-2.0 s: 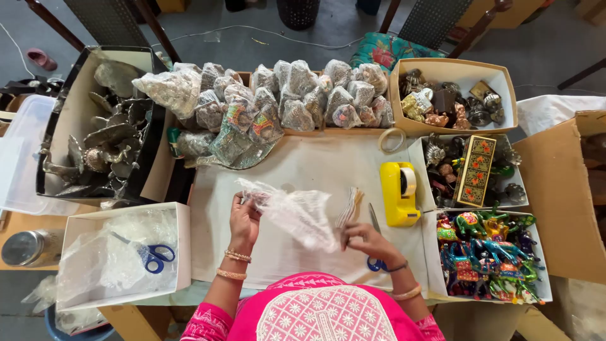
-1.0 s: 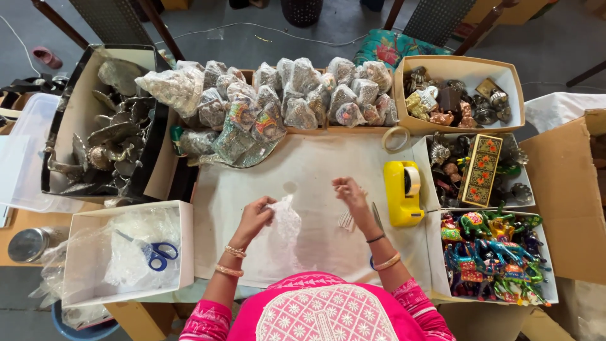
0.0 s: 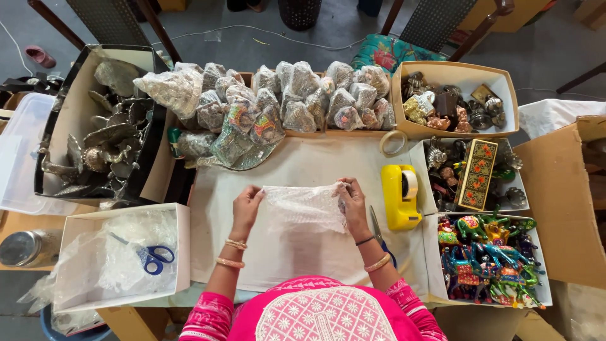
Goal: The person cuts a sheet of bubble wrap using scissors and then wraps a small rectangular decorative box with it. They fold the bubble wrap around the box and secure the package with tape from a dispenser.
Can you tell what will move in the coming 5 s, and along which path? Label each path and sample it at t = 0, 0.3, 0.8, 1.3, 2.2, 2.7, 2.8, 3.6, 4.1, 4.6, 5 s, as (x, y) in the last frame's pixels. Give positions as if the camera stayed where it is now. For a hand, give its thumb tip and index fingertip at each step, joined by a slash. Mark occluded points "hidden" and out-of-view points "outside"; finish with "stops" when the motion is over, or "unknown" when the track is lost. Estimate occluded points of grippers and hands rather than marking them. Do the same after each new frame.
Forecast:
clear bubble wrap sheet: (302, 207) (309, 206) (323, 206) (320, 204) (317, 214) (305, 180) (310, 178) (315, 189) (317, 184) stops
left hand: (263, 191)/(262, 193) (315, 203)/(308, 181) (318, 205)/(307, 203) (308, 202)/(302, 199) (280, 214)/(279, 201) (256, 171)/(251, 161) (273, 182)/(270, 168) (282, 222)/(285, 213) (288, 198)/(284, 196) (283, 188)/(282, 193) (292, 178)/(288, 180)
right hand: (340, 185)/(339, 182) (326, 194)/(324, 189) (348, 188)/(351, 185) (345, 189)/(340, 194) (344, 207)/(338, 209) (337, 170)/(335, 170) (338, 164)/(339, 163) (339, 209)/(345, 196) (298, 210)/(300, 182) stops

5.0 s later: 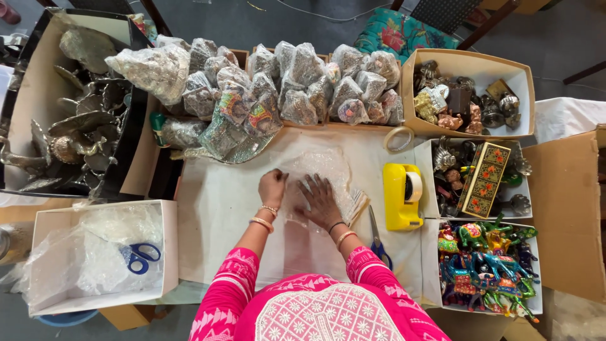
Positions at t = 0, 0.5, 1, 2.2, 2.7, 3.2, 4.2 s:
clear bubble wrap sheet: (315, 182) (309, 183) (307, 183) (305, 194) (300, 190) stops
small bundle of white paper strips: (357, 206) (357, 206) (357, 206) (357, 206) (357, 206) (357, 206) (372, 208)
left hand: (289, 174)/(284, 176) (285, 181)/(278, 183) (265, 177)/(264, 179) (288, 205)/(283, 198) (309, 225)/(302, 202) (317, 216)/(311, 184) (319, 216)/(312, 184)
right hand: (296, 209)/(300, 181) (295, 209)/(299, 180) (295, 208)/(299, 180) (338, 205)/(347, 193) (345, 196)/(345, 191) (337, 192)/(337, 190) (338, 210)/(337, 196)

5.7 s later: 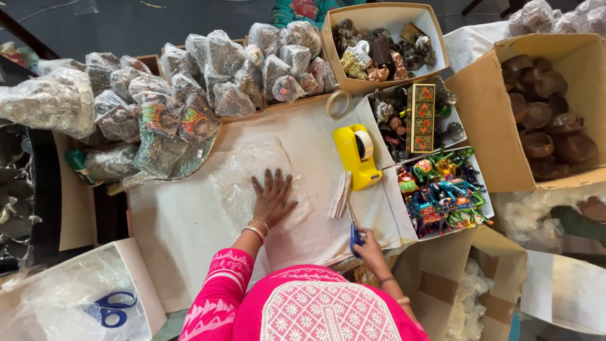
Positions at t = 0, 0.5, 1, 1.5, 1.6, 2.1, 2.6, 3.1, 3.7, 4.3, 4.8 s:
clear bubble wrap sheet: (258, 184) (259, 181) (258, 184) (257, 184) (257, 184) (257, 183) (264, 193) (272, 201) (258, 204) (256, 193) (250, 201)
blue-handled scissors: (354, 228) (319, 229) (303, 206) (302, 204) (302, 204) (307, 196) (329, 203) (296, 157) (299, 171) (280, 173) (270, 161)
left hand: (297, 202)/(289, 175) (298, 201)/(290, 174) (298, 202)/(290, 174) (299, 202)/(291, 174) (299, 202)/(291, 175) (299, 201)/(291, 174) (281, 224)/(286, 203) (282, 212)/(283, 186) (223, 191)/(217, 174) (233, 167)/(230, 162) (273, 214)/(262, 192)
right hand: (355, 244)/(360, 228) (321, 239)/(330, 232) (305, 217)/(315, 218) (304, 217)/(313, 221) (305, 215)/(312, 220) (312, 210)/(316, 215) (332, 223)/(335, 221) (298, 182)/(309, 168) (307, 189)/(316, 176) (284, 190)/(290, 181) (280, 183)/(286, 169)

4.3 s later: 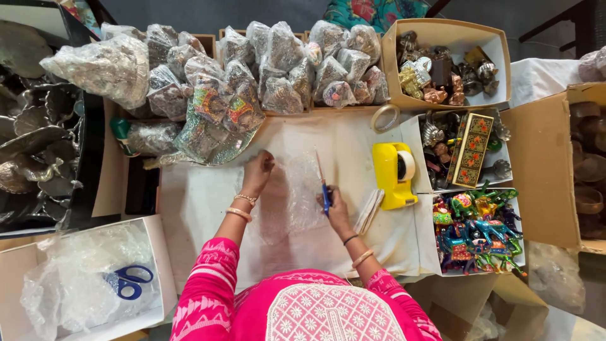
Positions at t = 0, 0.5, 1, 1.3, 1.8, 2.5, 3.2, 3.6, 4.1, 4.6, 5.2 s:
clear bubble wrap sheet: (289, 194) (282, 201) (266, 201) (266, 200) (265, 201) (262, 201) (263, 201) (263, 200) (275, 201) (281, 202) (260, 191)
blue-handled scissors: (325, 189) (322, 180) (332, 195) (329, 176) (315, 170) (324, 203) (321, 199) (319, 200) (360, 187) (358, 188) (344, 212)
left hand: (272, 164)/(270, 158) (301, 219)/(296, 195) (285, 189)/(282, 180) (305, 190)/(287, 162) (291, 183)/(281, 166) (299, 185)/(282, 165) (304, 188)/(282, 164) (304, 187)/(282, 164) (313, 195)/(302, 171) (300, 198)/(289, 174) (309, 192)/(292, 160)
right hand: (317, 197)/(324, 189) (316, 191)/(326, 179) (327, 205)/(337, 196) (322, 188)/(334, 182) (309, 180)/(319, 171) (321, 216)/(334, 203) (317, 210)/(329, 203) (314, 212)/(326, 204) (353, 195)/(368, 187) (351, 200)/(363, 191) (339, 225)/(350, 217)

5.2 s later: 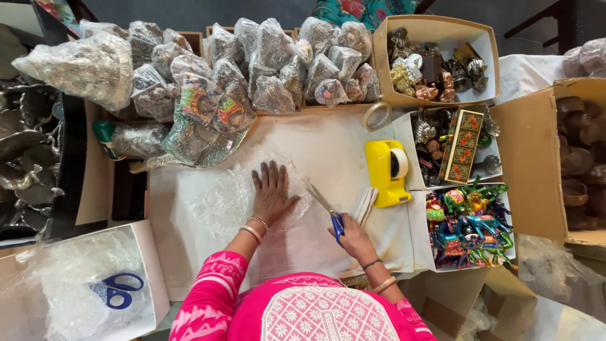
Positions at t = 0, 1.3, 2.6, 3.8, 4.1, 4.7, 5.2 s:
clear bubble wrap sheet: (248, 197) (249, 195) (249, 195) (249, 197) (249, 198) (267, 220) (276, 216)
blue-handled scissors: (334, 215) (323, 202) (313, 185) (315, 185) (312, 186) (356, 181) (351, 184)
left hand: (299, 196)/(280, 165) (300, 196)/(281, 165) (299, 196)/(279, 165) (299, 197)/(279, 166) (298, 197)/(280, 166) (297, 229)/(294, 219) (227, 188)/(224, 177)
right hand: (330, 229)/(340, 220) (317, 214)/(331, 209) (308, 196)/(321, 190) (308, 195)/(322, 191) (304, 198)/(318, 193) (351, 192)/(365, 184) (318, 203)/(315, 191)

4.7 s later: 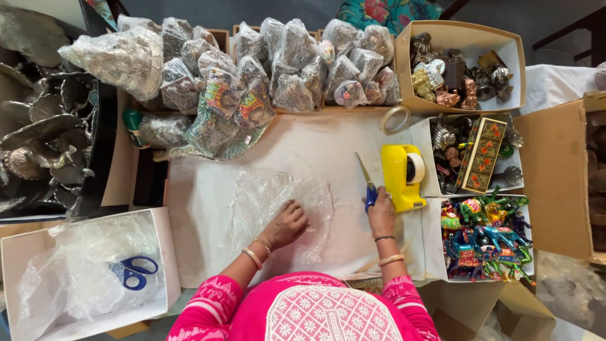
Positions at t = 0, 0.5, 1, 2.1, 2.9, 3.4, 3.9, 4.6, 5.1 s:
clear bubble wrap sheet: (279, 218) (288, 214) (274, 213) (284, 205) (276, 201) (267, 198) stops
blue-handled scissors: (370, 187) (365, 188) (365, 188) (365, 188) (365, 188) (365, 186) (351, 211) (334, 215) (333, 215)
left hand: (308, 229)/(306, 219) (242, 184)/(240, 172) (227, 199)/(224, 196) (230, 182)/(229, 183) (293, 198)/(278, 180) (307, 196)/(303, 184) (310, 200)/(305, 176) stops
right hand: (365, 197)/(379, 190) (330, 205)/(328, 193) (303, 218)/(305, 200) (316, 211)/(322, 191) (303, 228)/(303, 215) (362, 207)/(367, 191) (346, 226)/(357, 211) (329, 232)/(343, 215) (331, 227)/(342, 215)

